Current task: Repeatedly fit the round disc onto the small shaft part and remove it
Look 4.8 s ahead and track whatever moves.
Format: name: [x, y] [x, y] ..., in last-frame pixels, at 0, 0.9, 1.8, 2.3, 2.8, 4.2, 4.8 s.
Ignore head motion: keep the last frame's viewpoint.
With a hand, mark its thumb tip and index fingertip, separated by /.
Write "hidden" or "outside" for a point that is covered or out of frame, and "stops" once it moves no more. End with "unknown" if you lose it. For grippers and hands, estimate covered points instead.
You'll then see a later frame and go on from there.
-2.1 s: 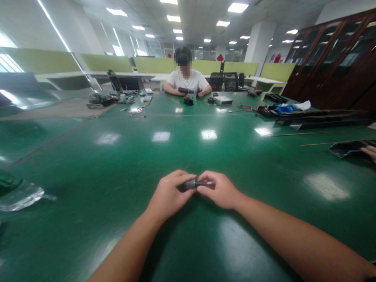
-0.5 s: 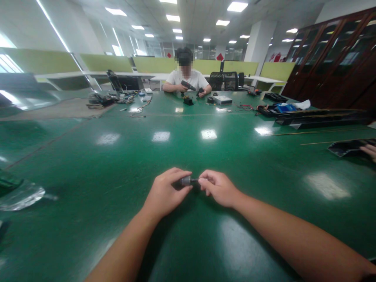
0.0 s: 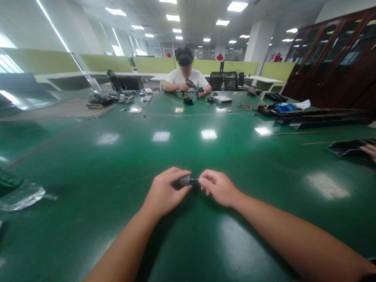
metal shaft part with round disc: [186, 181] [182, 179] [158, 167] [112, 199] [4, 275] hidden hidden
left hand: [189, 184]/[192, 175] [186, 183]/[189, 173] [171, 167]/[162, 163] unknown
right hand: [199, 180]/[200, 185] [200, 178]/[202, 184] [202, 174]/[203, 184] [200, 178]/[202, 185] [198, 188]/[199, 185] [195, 196]/[198, 195] [195, 196]/[198, 195]

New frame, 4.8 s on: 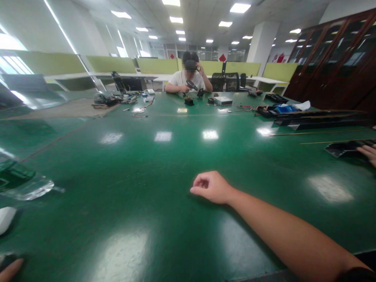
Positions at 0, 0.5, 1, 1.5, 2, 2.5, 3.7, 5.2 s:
metal shaft part with round disc: hidden [147, 179] [181, 180] [181, 183] [184, 183] [185, 184] [183, 176] [184, 183]
right hand: [191, 192]/[194, 191] [191, 191]/[194, 190] [195, 188]/[193, 177] [195, 190]/[192, 181] [195, 189]/[192, 183] [195, 189]/[192, 184] [194, 189]/[192, 180] [192, 188]/[192, 187]

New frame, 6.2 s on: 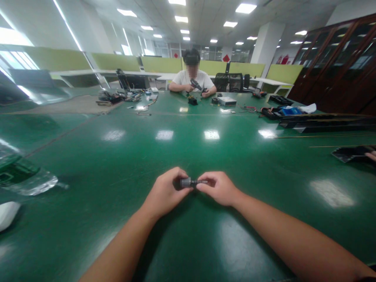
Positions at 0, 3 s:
metal shaft part with round disc: [187, 183] [38, 241]
left hand: [190, 187]/[187, 182] [195, 189]/[203, 181]

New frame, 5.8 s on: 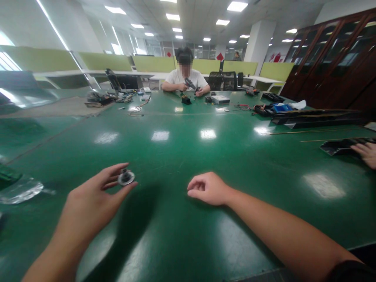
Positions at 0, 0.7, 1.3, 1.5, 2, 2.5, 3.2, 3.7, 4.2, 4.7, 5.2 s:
right hand: [188, 195]/[189, 192] [193, 189]/[190, 180] [193, 189]/[190, 181] [193, 189]/[190, 181] [192, 189]/[190, 180] [193, 185]/[190, 178] [192, 184]/[191, 180] stops

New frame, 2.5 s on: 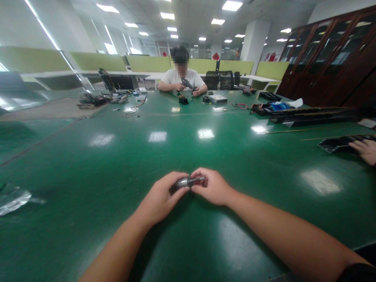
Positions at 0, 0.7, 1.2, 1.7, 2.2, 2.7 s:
left hand: [187, 188]/[190, 180] [188, 189]/[191, 181] [186, 187]/[189, 179] [185, 186]/[188, 178] [184, 186]/[186, 176] [181, 186]/[183, 176]

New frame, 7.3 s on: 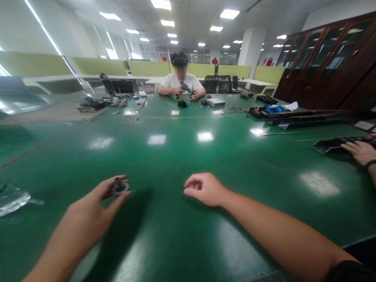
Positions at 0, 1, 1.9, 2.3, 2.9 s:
metal shaft part with round disc: hidden [183, 182] [180, 187] [178, 181] [176, 179]

